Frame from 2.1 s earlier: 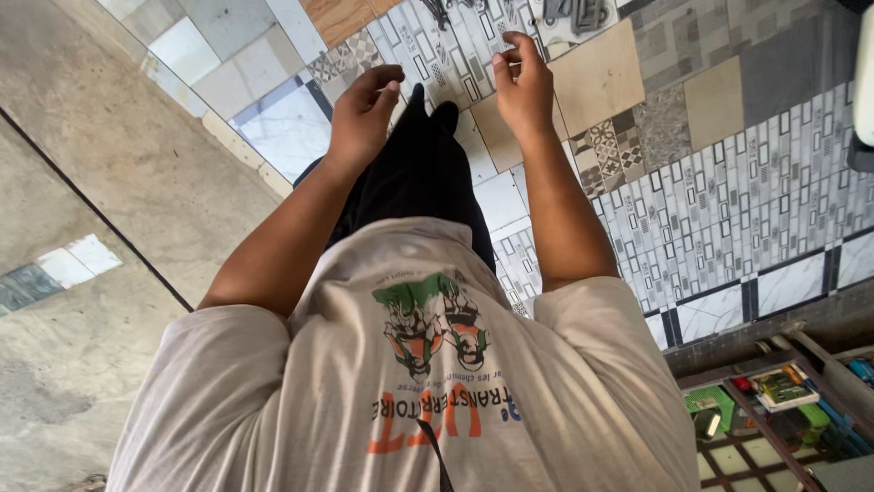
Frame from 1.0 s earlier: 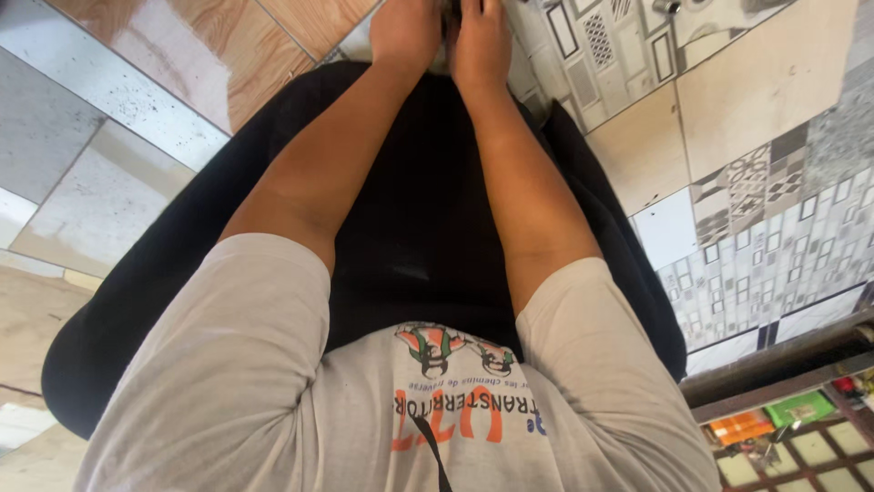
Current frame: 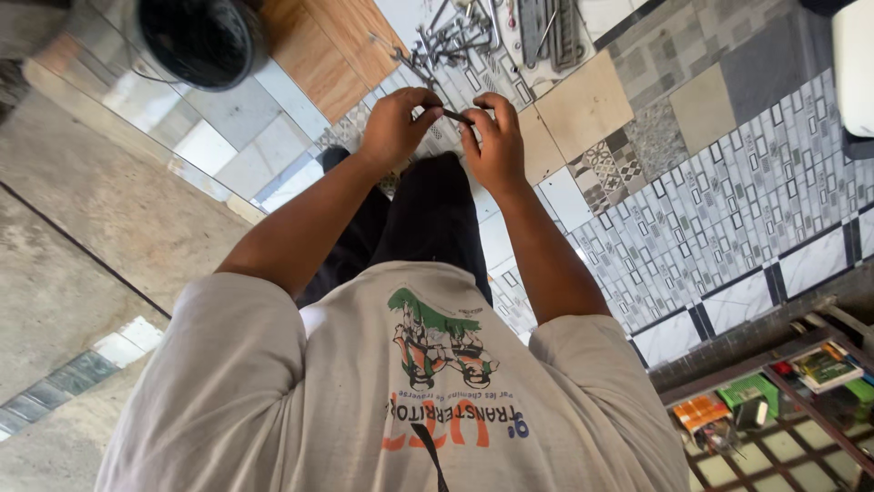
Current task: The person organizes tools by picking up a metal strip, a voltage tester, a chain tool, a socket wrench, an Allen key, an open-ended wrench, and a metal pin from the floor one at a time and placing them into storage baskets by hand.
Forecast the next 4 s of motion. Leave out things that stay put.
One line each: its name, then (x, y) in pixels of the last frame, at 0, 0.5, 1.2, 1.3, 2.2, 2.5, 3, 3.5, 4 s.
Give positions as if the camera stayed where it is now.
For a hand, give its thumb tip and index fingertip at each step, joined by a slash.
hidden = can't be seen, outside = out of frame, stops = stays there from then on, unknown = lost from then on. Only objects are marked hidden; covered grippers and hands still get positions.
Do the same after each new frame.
dark L-shaped Allen key: (453, 115) (508, 197) (601, 345) (589, 356) (606, 490) outside outside outside outside
left hand: (441, 110)/(437, 103) (498, 186)/(491, 176) (590, 326)/(586, 315) (577, 336)/(575, 327) (615, 475)/(618, 470) (622, 491)/(623, 485) outside outside outside
right hand: (462, 124)/(467, 113) (508, 196)/(517, 187) (583, 348)/(600, 350) (568, 359)/(582, 362) (585, 483)/(591, 476) (587, 490)/(594, 484) outside outside outside

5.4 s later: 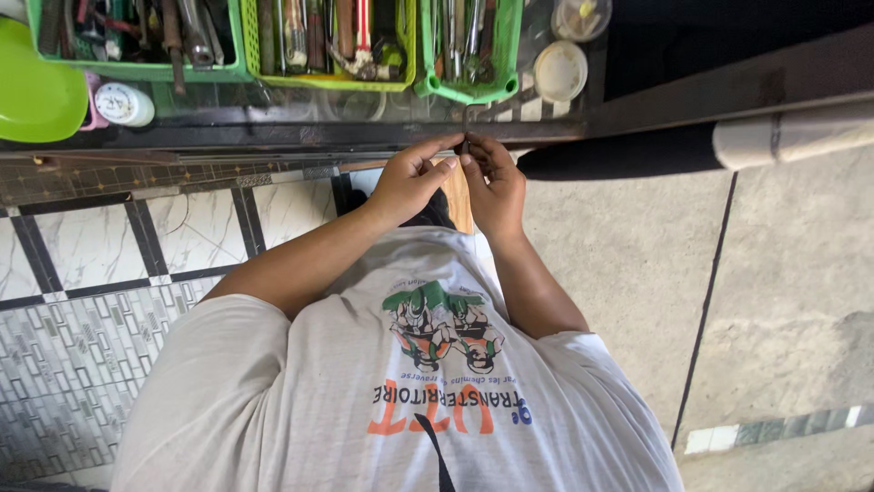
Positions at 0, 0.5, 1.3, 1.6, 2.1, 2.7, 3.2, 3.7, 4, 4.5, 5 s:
left hand: (454, 164)/(461, 137) (433, 78)/(429, 48) (413, 102)/(408, 74) (368, 157)/(361, 135) (293, 288)/(284, 270) outside/(140, 490) outside outside outside outside outside
right hand: (465, 157)/(473, 134) (496, 107)/(518, 70) (506, 107)/(516, 70) (462, 120)/(459, 85) (356, 205)/(334, 183) (211, 381)/(183, 370) outside outside outside outside outside

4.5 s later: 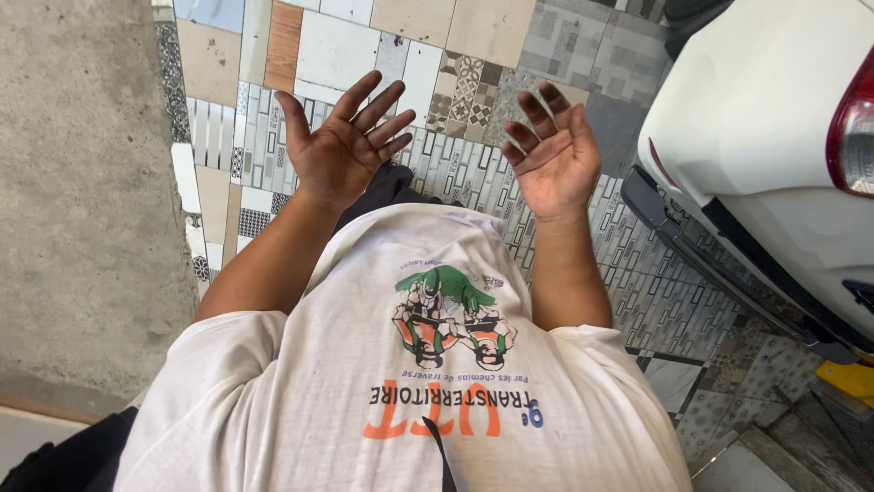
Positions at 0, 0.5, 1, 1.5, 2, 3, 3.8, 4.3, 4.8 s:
left hand: (278, 93)/(378, 74) outside outside outside outside outside outside outside outside
right hand: (584, 109)/(547, 88) outside outside outside outside outside outside outside outside

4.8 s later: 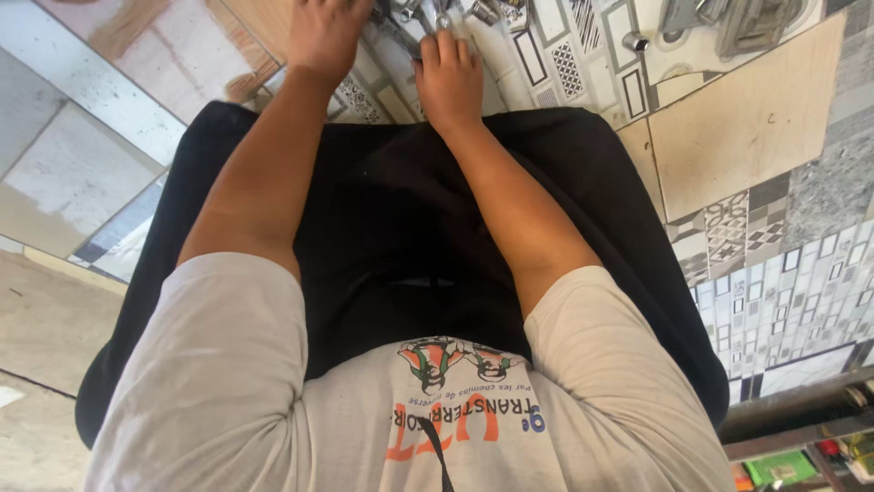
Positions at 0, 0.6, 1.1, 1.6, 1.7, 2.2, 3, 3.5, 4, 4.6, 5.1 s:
large steel open-ended wrench: (396, 33) (394, 69) (509, 307) outside hidden hidden hidden outside outside outside outside
left hand: (338, 20)/(366, 1) (350, 58)/(348, 39) (330, 309)/(307, 267) unknown
right hand: (416, 62)/(424, 41) (426, 88)/(433, 68) (546, 321)/(562, 313) outside unknown

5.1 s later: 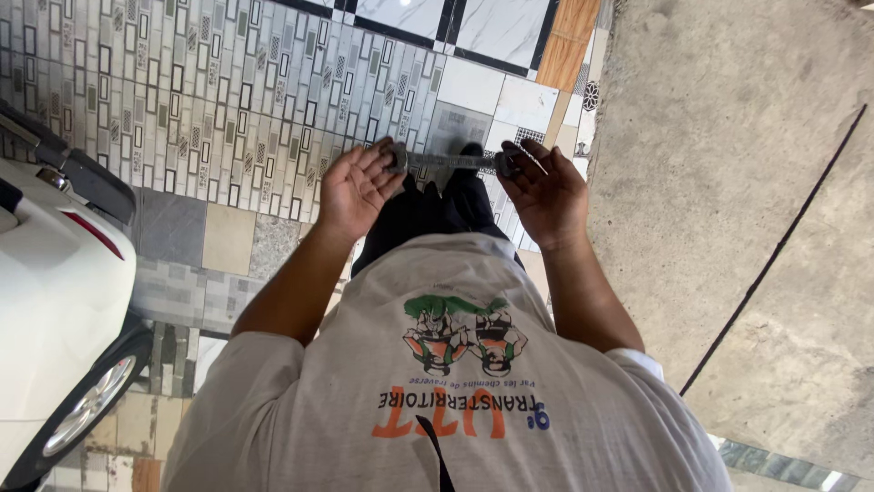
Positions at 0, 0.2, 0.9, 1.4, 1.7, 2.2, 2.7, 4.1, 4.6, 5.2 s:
large steel open-ended wrench: (448, 161) (472, 111) outside outside outside outside outside hidden hidden hidden
left hand: (355, 146)/(389, 139) (366, 105)/(400, 95) outside outside outside outside outside outside outside outside
right hand: (560, 152)/(526, 143) (587, 94)/(551, 90) outside outside outside outside outside outside outside outside

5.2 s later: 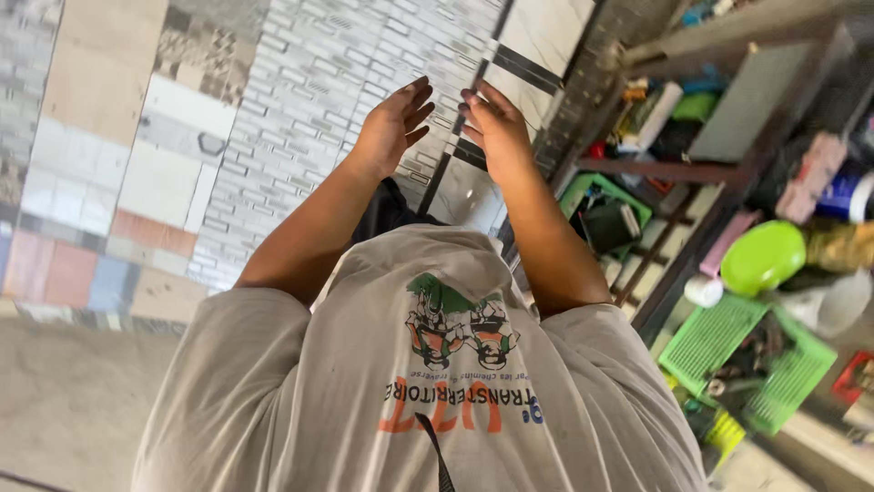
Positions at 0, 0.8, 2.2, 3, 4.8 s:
left hand: (407, 91)/(425, 77) (85, 114)/(103, 94) outside outside unknown
right hand: (473, 98)/(475, 81) outside outside outside unknown

